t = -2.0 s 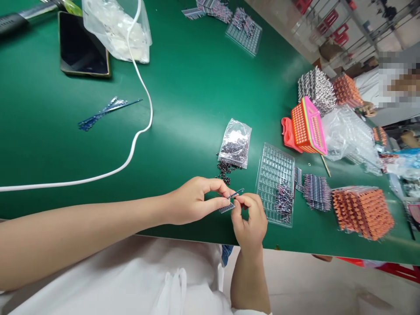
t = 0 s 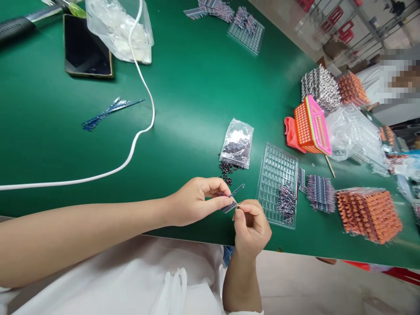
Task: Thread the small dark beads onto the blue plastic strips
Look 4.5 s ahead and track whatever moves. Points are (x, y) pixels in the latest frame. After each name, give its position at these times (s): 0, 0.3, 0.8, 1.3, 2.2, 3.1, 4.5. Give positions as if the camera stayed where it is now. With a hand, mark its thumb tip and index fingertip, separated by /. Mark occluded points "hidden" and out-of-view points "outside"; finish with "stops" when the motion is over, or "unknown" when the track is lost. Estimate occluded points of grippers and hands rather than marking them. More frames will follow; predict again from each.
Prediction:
blue plastic strip with beaded section: (231, 202) (231, 203) (230, 204) (230, 204) (228, 206) (225, 211) (223, 212)
left hand: (233, 202)/(229, 203) (233, 202)/(229, 205) (233, 202)/(228, 205) (231, 201)/(228, 206) (229, 203)/(227, 207) (229, 205)/(225, 208) (226, 208)/(222, 212)
right hand: (238, 210)/(239, 211) (238, 208)/(239, 209) (238, 208)/(238, 210) (236, 208)/(236, 210) (235, 209)/(235, 210) (233, 210)/(231, 209) (230, 210)/(228, 210)

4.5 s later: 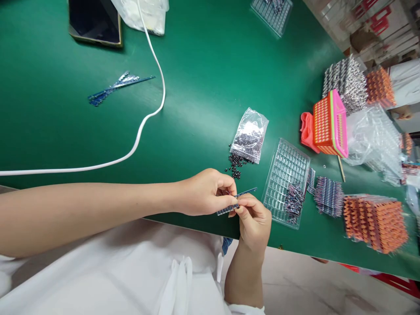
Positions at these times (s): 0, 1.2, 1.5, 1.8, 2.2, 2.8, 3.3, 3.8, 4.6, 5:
blue plastic strip with beaded section: (231, 207) (229, 208) (229, 208) (229, 205) (232, 203) (234, 201) (239, 198) (237, 203) (234, 173) (234, 173)
left hand: (235, 203)/(230, 206) (235, 203)/(226, 209) (236, 203)/(227, 208) (235, 201)/(227, 205) (242, 198)/(235, 199) (243, 196)/(238, 195) (242, 198)/(240, 198) (240, 202)/(235, 208) (240, 170)/(232, 171) (239, 169)/(233, 172)
right hand: (237, 205)/(236, 205) (235, 208)/(236, 205) (235, 207)/(237, 204) (236, 204)/(237, 202) (246, 204)/(244, 202) (244, 204)/(243, 200) (246, 200)/(243, 200) (243, 205)/(239, 203) (282, 204)/(284, 195) (239, 191)/(233, 180)

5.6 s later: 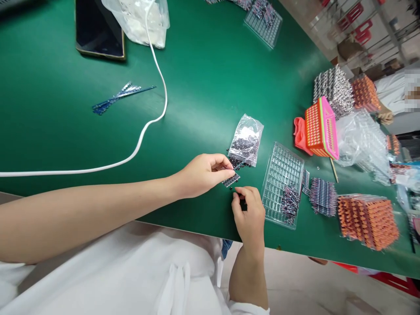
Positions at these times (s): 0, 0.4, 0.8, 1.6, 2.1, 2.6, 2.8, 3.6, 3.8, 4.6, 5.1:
blue plastic strip with beaded section: (232, 178) (232, 178) (232, 178) (232, 178) (232, 177) (232, 176) (232, 176) (232, 176) (232, 176) (232, 177) (237, 188)
small dark bead: hidden hidden hidden hidden (228, 195) (228, 195) (226, 194) (225, 192) (226, 193) (238, 195) (246, 196)
left hand: (237, 174)/(232, 176) (237, 174)/(232, 176) (238, 175)/(232, 177) (237, 173)/(232, 175) (237, 172)/(231, 174) (236, 172)/(232, 174) (237, 172)/(232, 174) (236, 172)/(231, 174) (236, 172)/(232, 174) (236, 173)/(232, 175) (241, 185)/(237, 188)
right hand: (238, 195)/(234, 191) (235, 190)/(231, 191) (234, 194)/(230, 194) (234, 198)/(230, 195) (235, 198)/(230, 196) (235, 202)/(230, 196) (231, 204)/(225, 195) (230, 202)/(224, 194) (232, 202)/(227, 194) (228, 195)/(224, 191) (247, 197)/(244, 201)

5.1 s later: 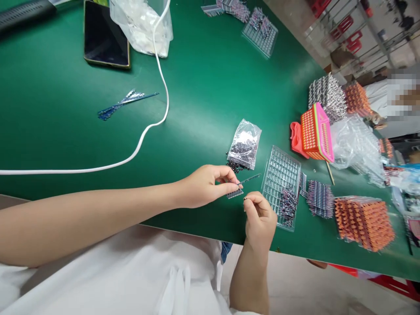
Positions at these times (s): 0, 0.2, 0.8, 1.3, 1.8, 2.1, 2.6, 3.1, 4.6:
blue plastic strip with beaded section: (237, 190) (243, 205) (246, 208) (243, 205) (241, 202) (240, 201) (238, 200) (240, 200) (234, 204)
left hand: (241, 188)/(237, 190) (242, 205)/(241, 206) (240, 208)/(242, 210) (243, 204)/(241, 207) (242, 200)/(239, 201) (243, 199)/(239, 200) (243, 197)/(237, 197) (243, 199)/(239, 199) (239, 201)/(234, 204)
right hand: (247, 199)/(244, 203) (251, 203)/(248, 205) (249, 203)/(247, 203) (249, 203)/(251, 200) (245, 202)/(247, 197) (245, 201)/(245, 198) (246, 204)/(246, 204) (247, 204)/(246, 204) (240, 207)/(238, 207)

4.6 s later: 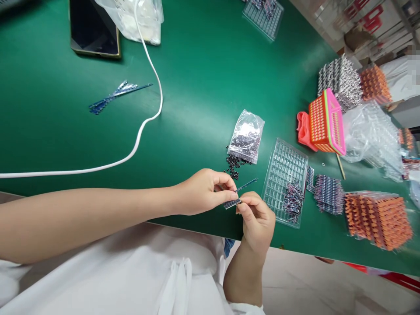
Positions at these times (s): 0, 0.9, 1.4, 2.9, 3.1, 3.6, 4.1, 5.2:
blue plastic strip with beaded section: (234, 200) (233, 205) (233, 205) (232, 207) (232, 206) (235, 199) (235, 197) (233, 174)
left hand: (239, 197)/(233, 201) (239, 200)/(233, 205) (237, 200)/(232, 206) (233, 204)/(229, 212) (236, 202)/(230, 208) (239, 195)/(234, 198) (237, 193)/(232, 199) (238, 170)/(230, 173)
right hand: (240, 203)/(238, 203) (241, 204)/(238, 204) (238, 205)/(237, 204) (234, 208)/(235, 206) (236, 206)/(236, 204) (241, 201)/(241, 198) (242, 199)/(239, 199) (305, 207)/(302, 204)

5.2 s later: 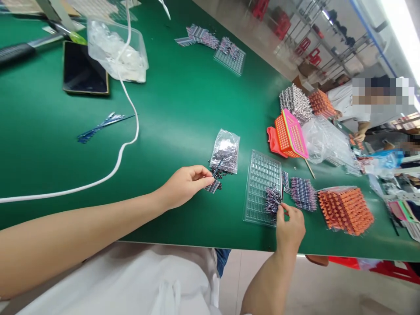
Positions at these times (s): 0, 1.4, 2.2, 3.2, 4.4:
blue plastic strip with beaded section: (214, 184) (213, 184) (213, 184) (212, 186) (223, 206)
left hand: (217, 180)/(212, 183) (216, 180)/(212, 183) (215, 180)/(212, 182) (216, 181)/(213, 184) (222, 203)/(221, 206)
right hand: (282, 206)/(281, 204) (227, 203)/(219, 195) (223, 204)/(218, 196) (221, 196)/(218, 197) (229, 206)/(229, 203)

